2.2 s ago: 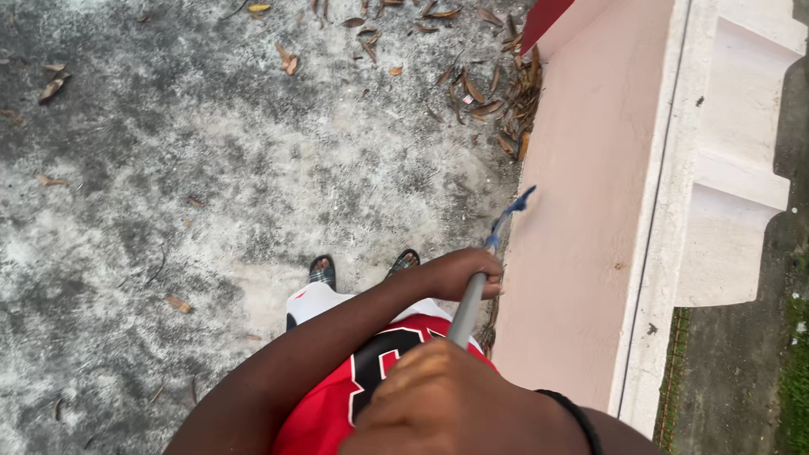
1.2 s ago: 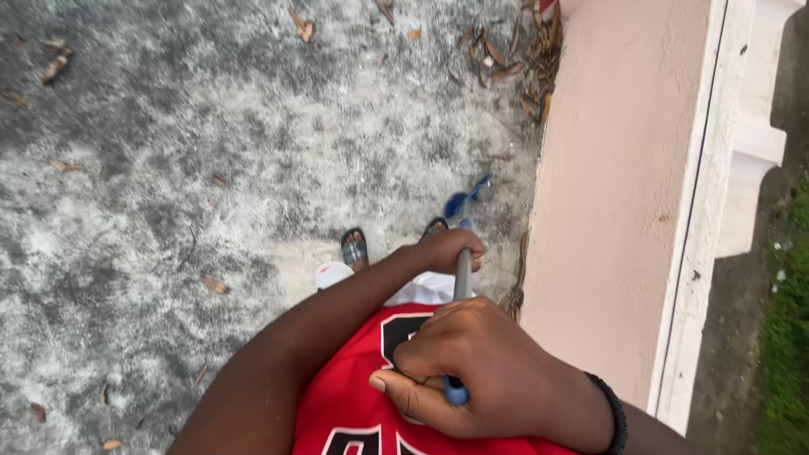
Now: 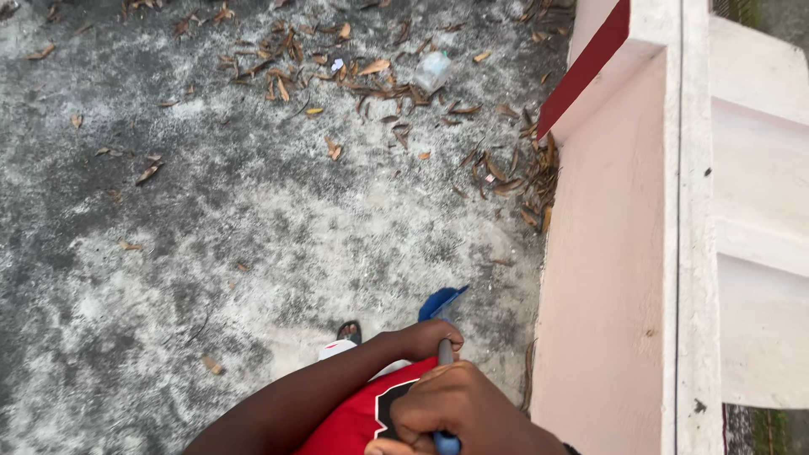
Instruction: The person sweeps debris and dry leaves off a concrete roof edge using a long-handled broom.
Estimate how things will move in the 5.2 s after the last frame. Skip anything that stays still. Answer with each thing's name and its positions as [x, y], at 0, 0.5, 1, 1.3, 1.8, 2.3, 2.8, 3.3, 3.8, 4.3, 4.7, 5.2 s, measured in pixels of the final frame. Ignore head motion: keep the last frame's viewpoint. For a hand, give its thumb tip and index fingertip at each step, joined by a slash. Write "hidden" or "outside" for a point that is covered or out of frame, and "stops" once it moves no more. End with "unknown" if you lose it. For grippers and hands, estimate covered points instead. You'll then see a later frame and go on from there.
blue broom with long grey handle: [446, 350] [431, 284] [441, 290] [466, 267] [331, 167] [394, 175] [381, 113] [432, 149] [411, 114] [408, 105] [456, 143] [401, 104]
pile of dry brown leaves: [523, 174] [523, 174] [523, 174] [523, 174] [523, 174] [523, 174] [523, 174] [521, 154] [516, 130] stops
left hand: [455, 358]/[441, 350] [436, 281]/[426, 280] [457, 313]/[457, 304] [479, 304]/[490, 300] [341, 191]/[349, 181] [408, 193]/[418, 185] [389, 141]/[403, 134] [443, 209]/[447, 211] [430, 140]/[435, 143] [423, 159]/[425, 165] [464, 203]/[471, 211] [408, 164]/[408, 168]
right hand: [386, 442]/[450, 442] [451, 419]/[453, 408] [403, 320]/[419, 328] [388, 279]/[415, 287] [312, 169]/[365, 179] [336, 217]/[353, 215] [358, 161]/[373, 160] [351, 92]/[369, 90] [368, 121]/[368, 135] [369, 28]/[399, 57] [375, 73]/[393, 86] [405, 57]/[419, 75]

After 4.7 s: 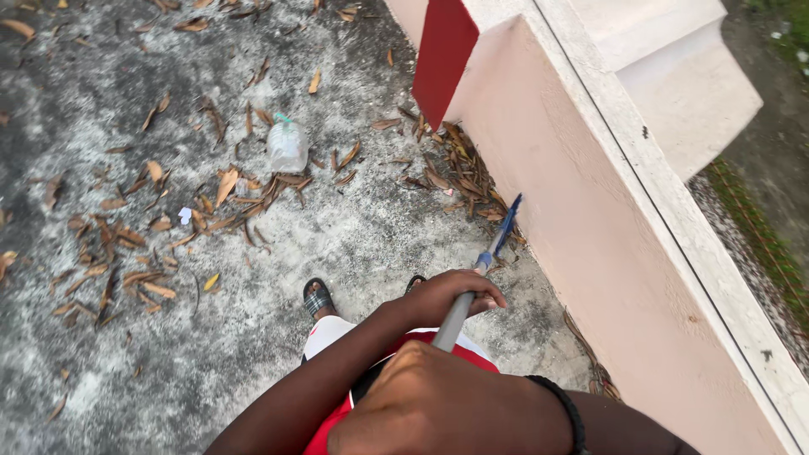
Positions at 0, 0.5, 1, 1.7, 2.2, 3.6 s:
blue broom with long grey handle: [461, 307] [361, 319] [425, 334] [343, 357] [483, 360] [469, 365]
pile of dry brown leaves: [468, 177] [468, 177] [449, 186] [455, 174] stops
left hand: [489, 309]/[498, 304] [390, 304]/[390, 301] [468, 324]/[474, 321] [371, 330]/[380, 326] [505, 342]/[512, 337] [503, 347]/[512, 344]
right hand: outside/[412, 449] outside/[457, 453] outside outside outside outside

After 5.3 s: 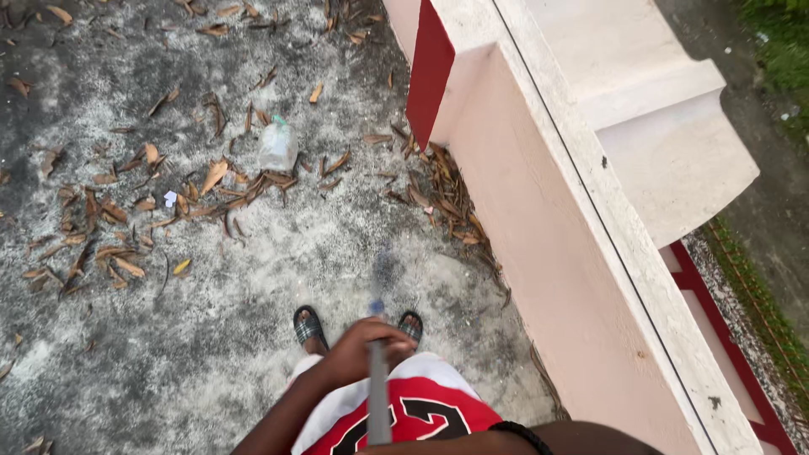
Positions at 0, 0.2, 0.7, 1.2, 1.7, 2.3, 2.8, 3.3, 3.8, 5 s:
blue broom with long grey handle: [378, 358] [271, 335] [318, 304] [328, 316] [308, 302] [388, 281] [306, 270] [394, 251] [300, 259] [304, 305]
pile of dry brown leaves: [447, 198] [447, 198] [447, 198] [447, 198] [447, 198] [427, 191] [383, 163] [405, 183] [433, 209] [433, 209]
left hand: [405, 351]/[410, 345] [300, 328]/[308, 316] [373, 294]/[380, 292] [387, 315]/[396, 309] [357, 301]/[362, 296] [414, 294]/[427, 285] [334, 272]/[342, 265] [436, 262]/[447, 259] [347, 268]/[355, 262] [323, 286]/[333, 278]

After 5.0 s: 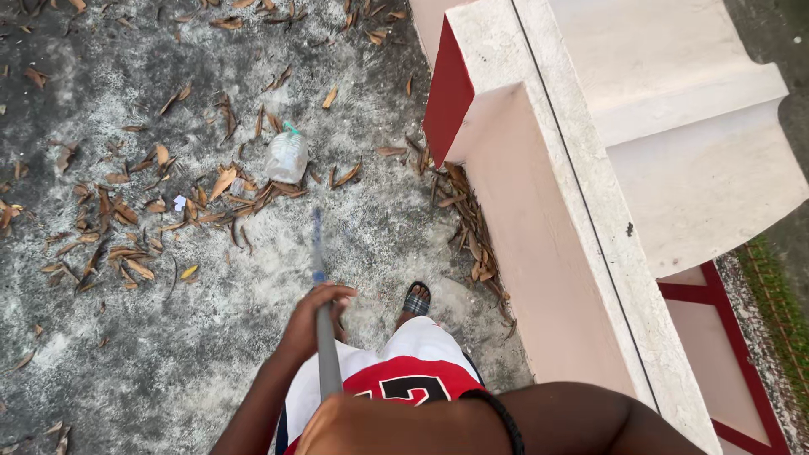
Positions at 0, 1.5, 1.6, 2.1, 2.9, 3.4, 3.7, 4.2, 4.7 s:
blue broom with long grey handle: [325, 324] [228, 347] [269, 342] [351, 327] [349, 342] [432, 337] [328, 375] [371, 399] [353, 433]
pile of dry brown leaves: [466, 221] [466, 221] [466, 221] [449, 218] [464, 216] [468, 213] [462, 204] stops
left hand: [346, 303]/[355, 295] [279, 324]/[290, 305] [326, 317]/[331, 302] [409, 307]/[420, 304] [374, 314]/[380, 305] [456, 316]/[467, 308] [344, 330]/[348, 318] [412, 340]/[418, 329] [397, 359]/[406, 352]

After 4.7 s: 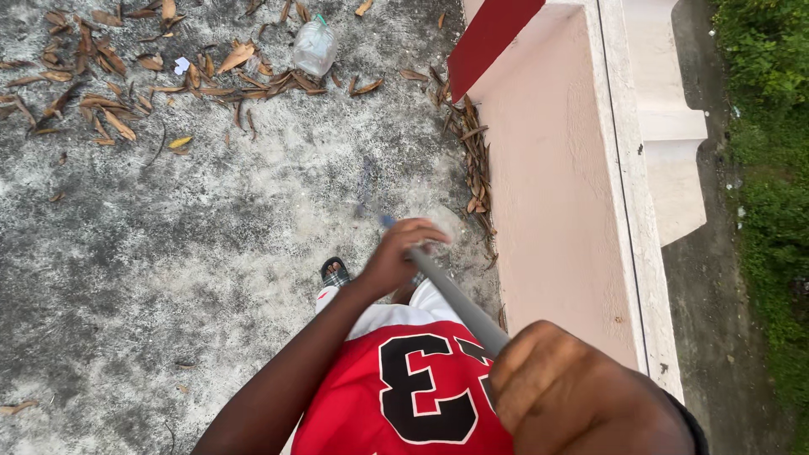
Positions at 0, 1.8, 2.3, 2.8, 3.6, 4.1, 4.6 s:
blue broom with long grey handle: [423, 263] [485, 339] [376, 315] [381, 353] [477, 385] [503, 377] [548, 400]
left hand: [433, 251]/[445, 245] [470, 330]/[476, 323] [391, 297]/[412, 293] [351, 293]/[366, 288] [438, 343]/[465, 333] [459, 345]/[480, 341] [518, 368]/[543, 364]

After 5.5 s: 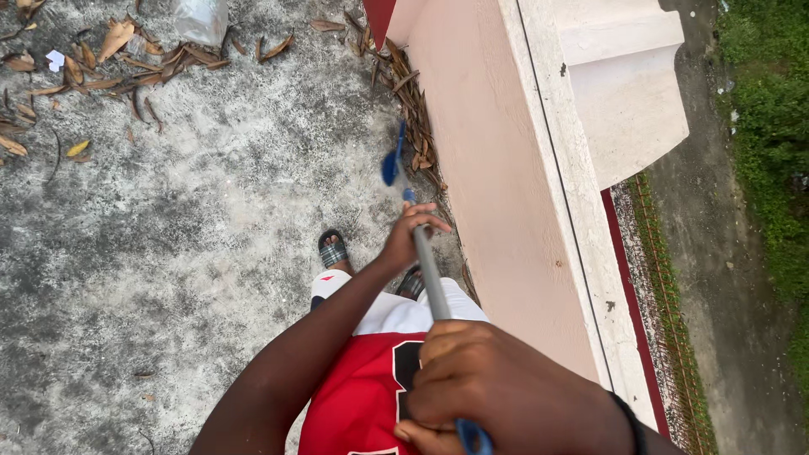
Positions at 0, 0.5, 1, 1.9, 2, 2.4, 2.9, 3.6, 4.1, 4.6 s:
blue broom with long grey handle: [423, 246] [443, 251] [456, 235] [392, 256] [393, 256] [450, 243] [481, 252] [437, 298] [520, 304] [430, 384]
pile of dry brown leaves: [412, 111] [418, 115] [418, 115] [418, 115] [418, 115] [418, 115] [414, 99] [577, 133] [595, 169] [552, 264]
left hand: [432, 232]/[445, 230] [437, 241]/[453, 233] [435, 223]/[448, 218] [384, 241]/[399, 231] [387, 242]/[400, 234] [459, 237]/[462, 235] [497, 248]/[499, 239] [406, 273]/[414, 265] [488, 268]/[502, 267] [412, 323]/[428, 310]
right hand: [408, 439]/[458, 428] outside/[549, 447] [525, 378]/[552, 372] [539, 452]/[564, 408] [510, 436]/[548, 401] [460, 363]/[530, 363] [493, 392]/[560, 387] outside/[572, 451] outside outside

